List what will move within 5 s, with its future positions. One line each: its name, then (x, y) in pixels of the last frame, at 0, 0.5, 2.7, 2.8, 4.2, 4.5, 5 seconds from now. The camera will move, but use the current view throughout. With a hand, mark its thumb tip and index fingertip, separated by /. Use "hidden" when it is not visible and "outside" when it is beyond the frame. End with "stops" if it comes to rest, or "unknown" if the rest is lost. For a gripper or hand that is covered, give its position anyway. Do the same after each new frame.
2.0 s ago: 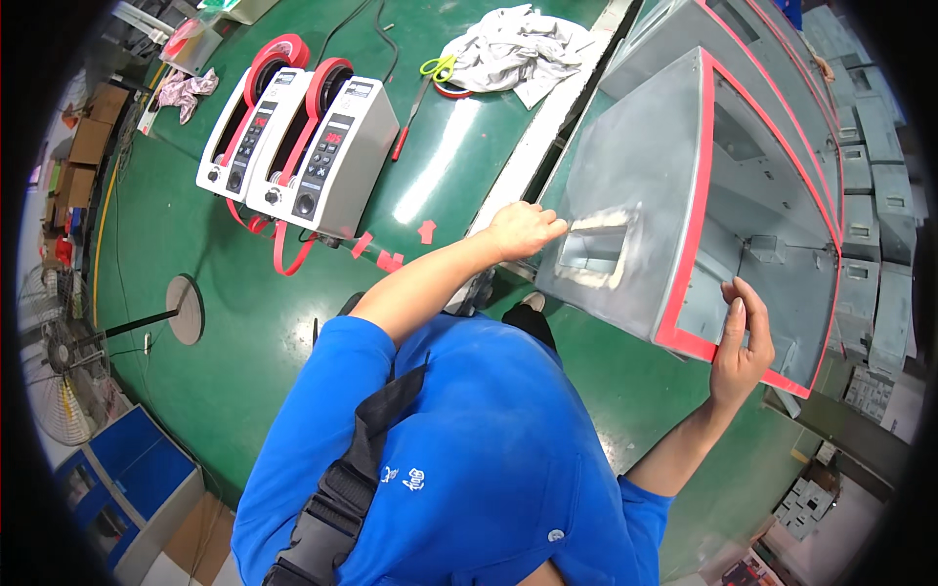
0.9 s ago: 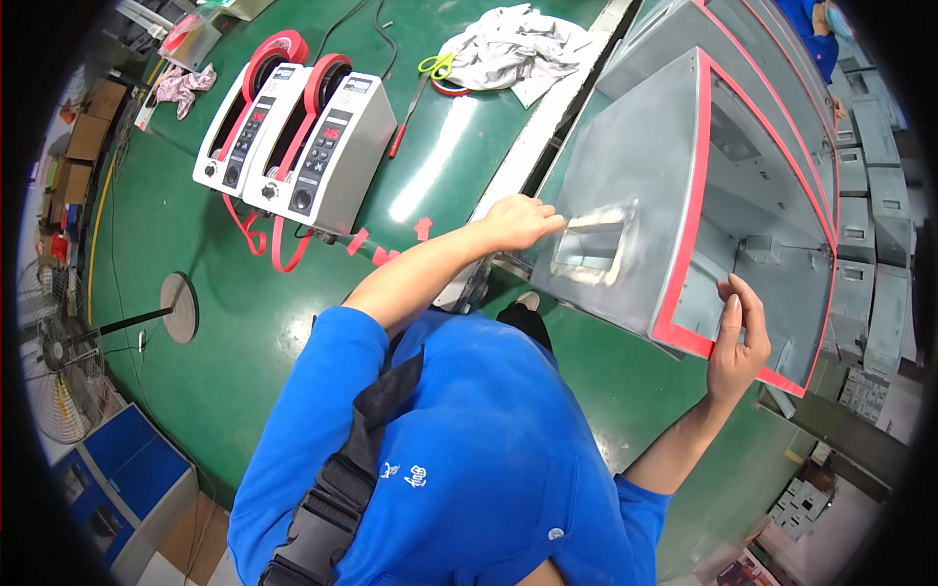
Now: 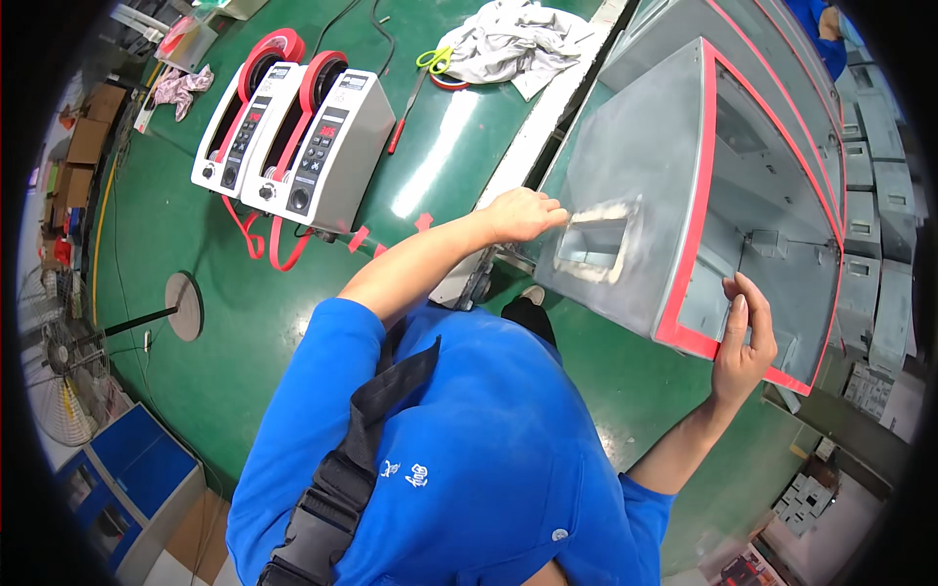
left hand: (549, 222)/(551, 216) (547, 223)/(551, 215) (551, 224)/(557, 215) (551, 223)/(558, 215) (551, 217)/(556, 213) (544, 231)/(549, 227) (560, 239)/(552, 226)

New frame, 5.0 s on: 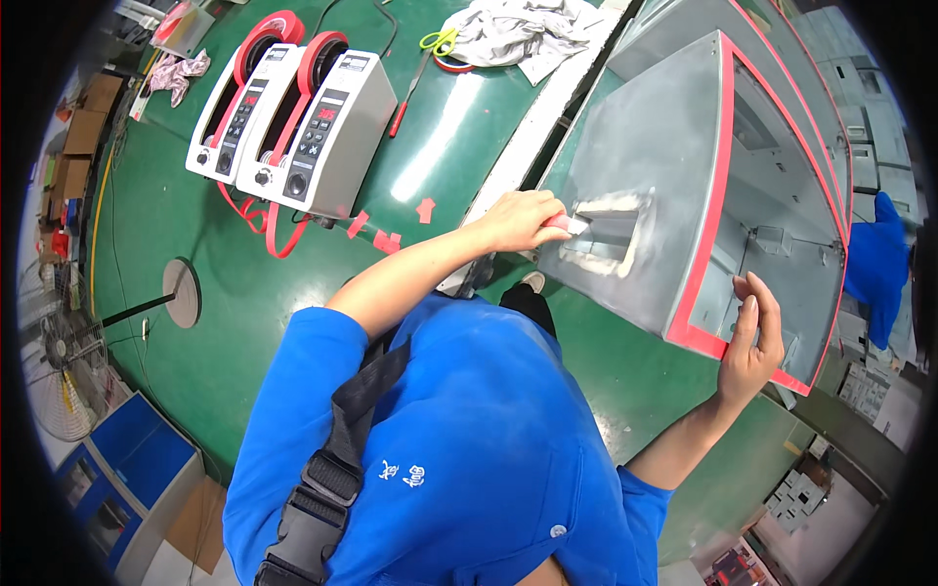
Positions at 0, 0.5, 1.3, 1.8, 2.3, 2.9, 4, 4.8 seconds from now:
left hand: (565, 231)/(556, 217) (562, 232)/(554, 217) (562, 225)/(553, 207) (560, 225)/(552, 206) (563, 225)/(555, 206) (565, 227)/(552, 210) (566, 249)/(579, 216) (577, 220)/(567, 205)

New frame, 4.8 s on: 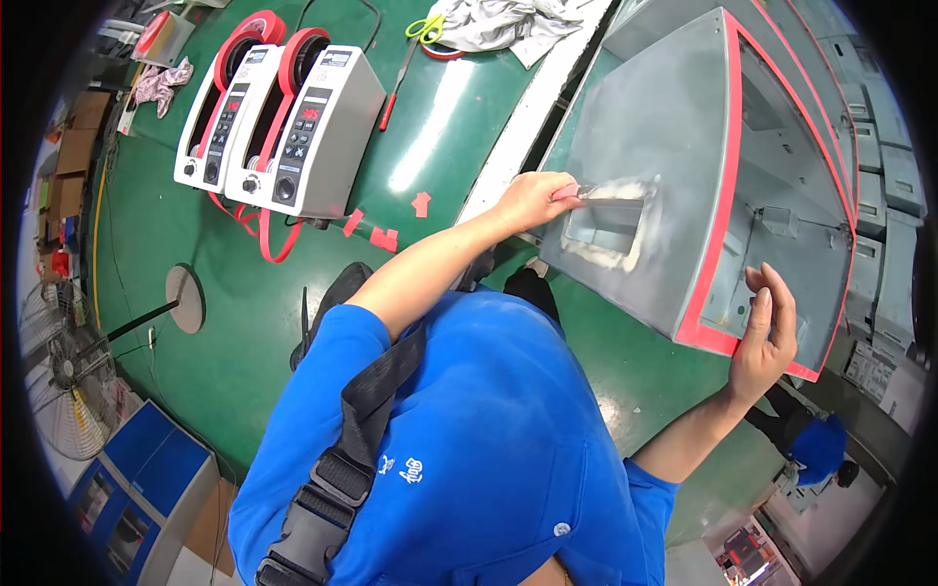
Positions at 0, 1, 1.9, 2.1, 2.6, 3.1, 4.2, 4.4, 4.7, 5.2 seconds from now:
left hand: (579, 206)/(567, 191) (558, 215)/(559, 202) (554, 205)/(571, 193) stops

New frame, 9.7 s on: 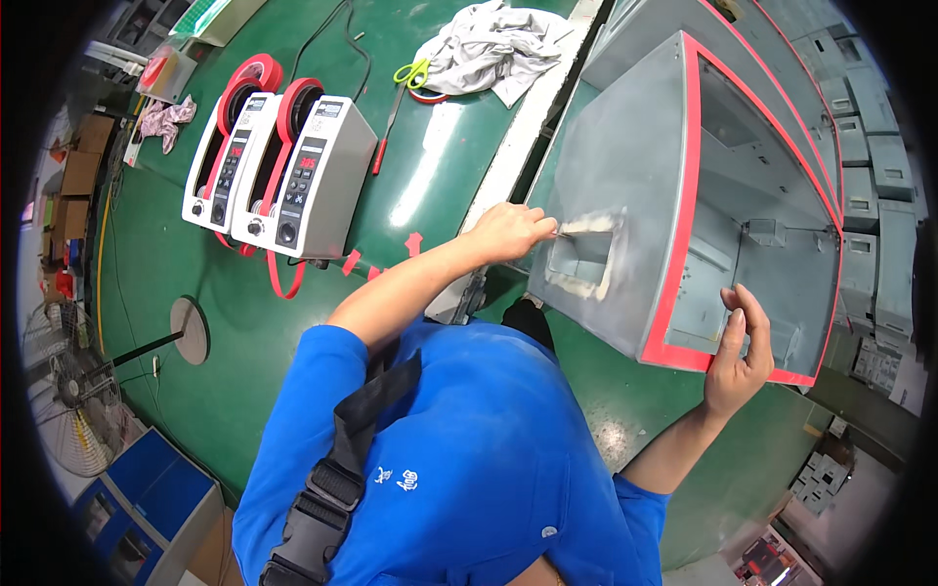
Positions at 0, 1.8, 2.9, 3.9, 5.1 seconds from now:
small red-handled scraper: (557, 231) (557, 232) (538, 228) (542, 250) (577, 271)
left hand: (549, 238)/(545, 228) (535, 238)/(547, 230) (548, 242)/(534, 233) (546, 261)/(555, 251) (592, 263)/(569, 287)

